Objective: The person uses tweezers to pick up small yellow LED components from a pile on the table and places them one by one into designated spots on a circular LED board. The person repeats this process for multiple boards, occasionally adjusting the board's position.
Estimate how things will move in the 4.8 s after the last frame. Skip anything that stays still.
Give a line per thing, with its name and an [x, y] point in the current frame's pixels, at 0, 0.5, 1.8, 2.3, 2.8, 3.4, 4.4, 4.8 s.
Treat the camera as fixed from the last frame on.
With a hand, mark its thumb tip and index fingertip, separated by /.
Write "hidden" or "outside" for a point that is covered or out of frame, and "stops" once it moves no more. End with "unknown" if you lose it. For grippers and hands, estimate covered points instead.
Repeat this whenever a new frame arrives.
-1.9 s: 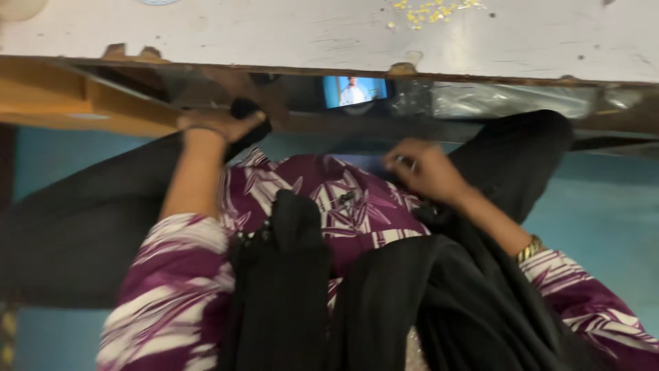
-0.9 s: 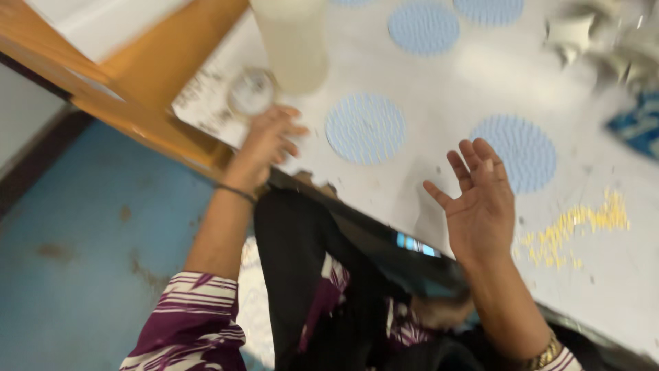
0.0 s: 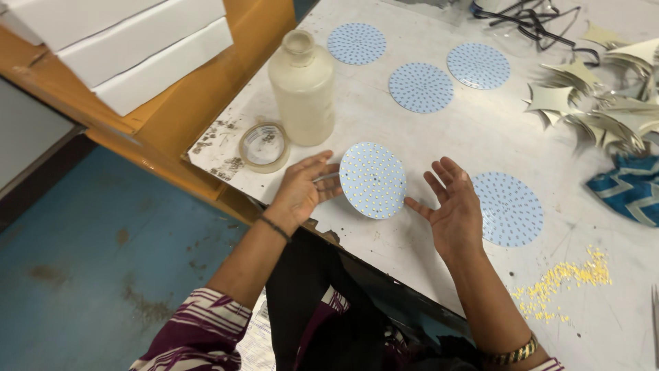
round LED board filled with yellow chips: [373, 180] [343, 194] [259, 179] [332, 178] stops
metal tweezers: [655, 314] [655, 314] [655, 314] [655, 314] [655, 314] [655, 314] [655, 314] outside
pile of small yellow LED chips: [564, 280] [564, 280] [564, 280] [564, 280] [532, 299] [571, 285] [610, 265] [607, 258]
left hand: [325, 162]/[333, 155] [305, 191]/[315, 193] [228, 195]/[234, 193] [219, 207]/[216, 194] [403, 169]/[401, 170] [397, 198]/[398, 211] [449, 179]/[442, 199] [450, 193]/[446, 207]
right hand: [462, 174]/[444, 160] [458, 204]/[440, 190] [450, 172]/[452, 169] [516, 199]/[517, 186] [515, 317]/[522, 268] [478, 347]/[497, 291] [612, 315]/[603, 302] outside

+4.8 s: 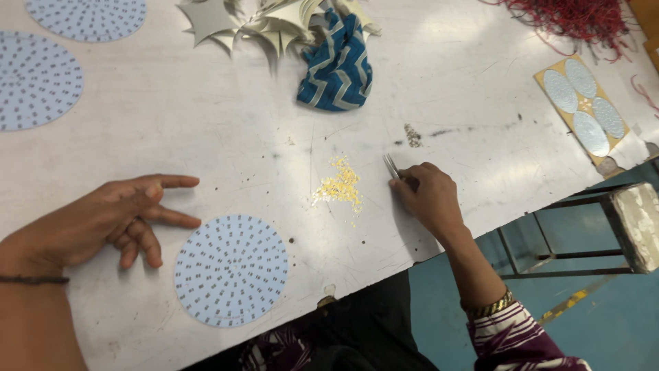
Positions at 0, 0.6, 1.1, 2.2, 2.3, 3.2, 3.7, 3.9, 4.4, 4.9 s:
metal tweezers: [398, 175] [444, 214] [413, 244] [398, 273] [399, 273] [365, 306] [335, 305] [332, 306] [395, 230] [395, 272]
tiny yellow LED chip: hidden hidden [354, 232] [348, 252] [348, 253] [302, 298] [267, 304] [264, 304] [267, 309] [267, 309]
left hand: [168, 181]/[187, 187] [165, 180]/[183, 181] [148, 204]/[155, 199] [132, 310]/[116, 295] [133, 311]/[117, 297] [192, 295]/[183, 245] [194, 294]/[194, 238] [200, 293]/[198, 239] [211, 292]/[203, 245] [213, 297]/[204, 247]
right hand: [396, 181]/[403, 174] [444, 213]/[426, 199] [394, 242]/[395, 236] [374, 270]/[380, 261] [374, 270]/[380, 261] [337, 307]/[340, 300] [304, 310]/[307, 299] [302, 313]/[303, 300] [369, 223]/[371, 221] [371, 264]/[371, 260]

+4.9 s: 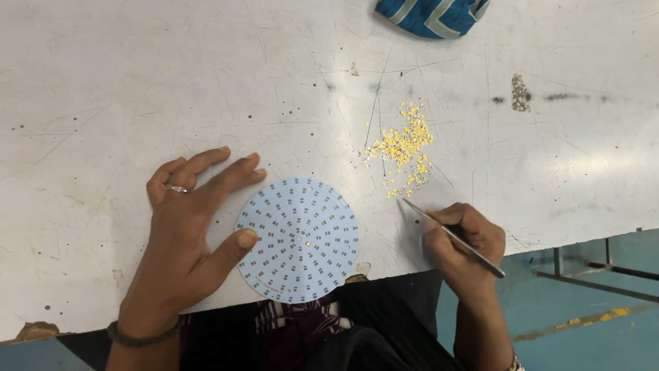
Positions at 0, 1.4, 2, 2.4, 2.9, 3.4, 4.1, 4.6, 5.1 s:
metal tweezers: [454, 237] [375, 280] [446, 244] [428, 248] [429, 243] [429, 242] [383, 282] [366, 291] [548, 54]
tiny yellow LED chip: hidden hidden hidden hidden hidden [388, 201] [315, 258] [302, 263] [342, 267]
left hand: [260, 230]/[251, 161] [265, 230]/[258, 159] [263, 226]/[252, 161] [264, 227]/[250, 162] [265, 230]/[251, 164] [263, 232]/[250, 165] [264, 227]/[254, 159] [260, 227]/[250, 159] [298, 194]/[298, 121]
right hand: [431, 222]/[431, 218] [349, 271]/[360, 261] [420, 228]/[425, 224] [407, 233]/[416, 227] [405, 229]/[414, 221] [405, 230]/[414, 223] [353, 273]/[363, 262] [341, 276]/[355, 269] [529, 41]/[525, 46]

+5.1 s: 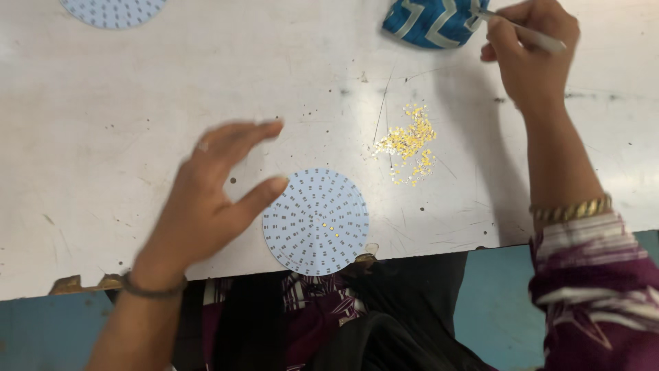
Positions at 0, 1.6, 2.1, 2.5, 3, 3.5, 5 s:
metal tweezers: [520, 30] outside outside outside outside [538, 194] [495, 204]
blue zigzag-patterned cloth: [435, 20] [433, 6] outside outside outside [462, 7] [462, 7]
left hand: [288, 174]/[284, 120] outside outside unknown
right hand: [498, 24]/[496, 29] outside outside outside outside [557, 181]/[542, 201] [473, 206]/[461, 202]

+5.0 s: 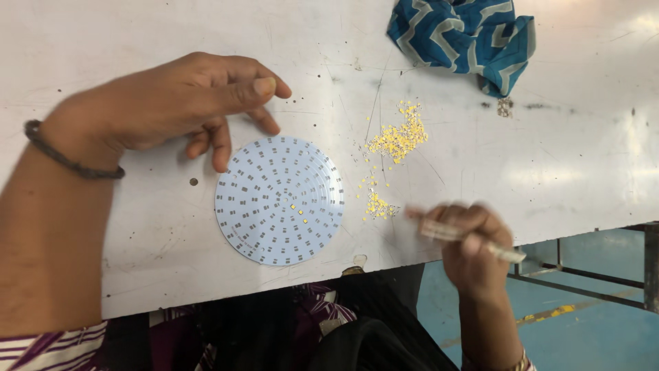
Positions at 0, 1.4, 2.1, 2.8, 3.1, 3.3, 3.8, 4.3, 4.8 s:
round pale blue LED board with dark pads: [279, 200] [279, 200] [284, 223] [274, 232] [281, 233] [284, 238] stops
metal tweezers: [474, 242] [461, 229] [424, 255] [376, 275] [375, 270] [369, 272] [409, 259] [411, 244] [409, 244]
tiny yellow LED chip: hidden hidden [374, 211] [310, 244] stops
left hand: [266, 82]/[281, 90] [277, 114]/[298, 109] [279, 124]/[300, 113] [290, 155]/[303, 139] [290, 141]/[300, 130] [285, 141]/[298, 131] [277, 139]/[293, 129] [278, 142]/[294, 136] [277, 145]/[293, 136]
right hand: [455, 242]/[441, 233] [440, 217]/[436, 217] [400, 236]/[407, 230] [349, 264]/[357, 257] [346, 264]/[353, 255] [342, 263]/[349, 254] [372, 241]/[380, 233] [385, 229]/[394, 223] [384, 232]/[392, 225]

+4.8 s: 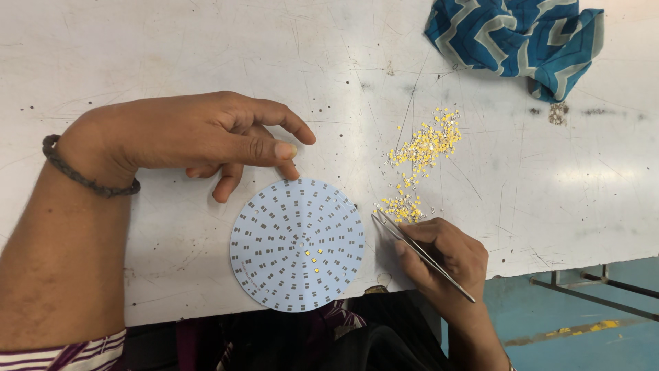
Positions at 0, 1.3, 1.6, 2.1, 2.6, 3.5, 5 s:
metal tweezers: [425, 257] [400, 267] [435, 267] [434, 245] [440, 248] [438, 248] [439, 234]
tiny yellow LED chip: [375, 212] [332, 246] stops
tiny yellow LED chip: hidden hidden hidden hidden [385, 207] [375, 212] [342, 244]
left hand: [294, 151]/[311, 137] [291, 153]/[303, 138] [288, 156]/[308, 134] [300, 158]/[314, 135] [297, 159]/[310, 134] [294, 161]/[311, 132] [305, 159]/[310, 132]
right hand: [400, 241]/[409, 234] [371, 269]/[375, 255] [390, 247]/[398, 240] [405, 229]/[413, 222] [409, 227]/[417, 228] [403, 239]/[410, 234] [412, 219]/[420, 212]

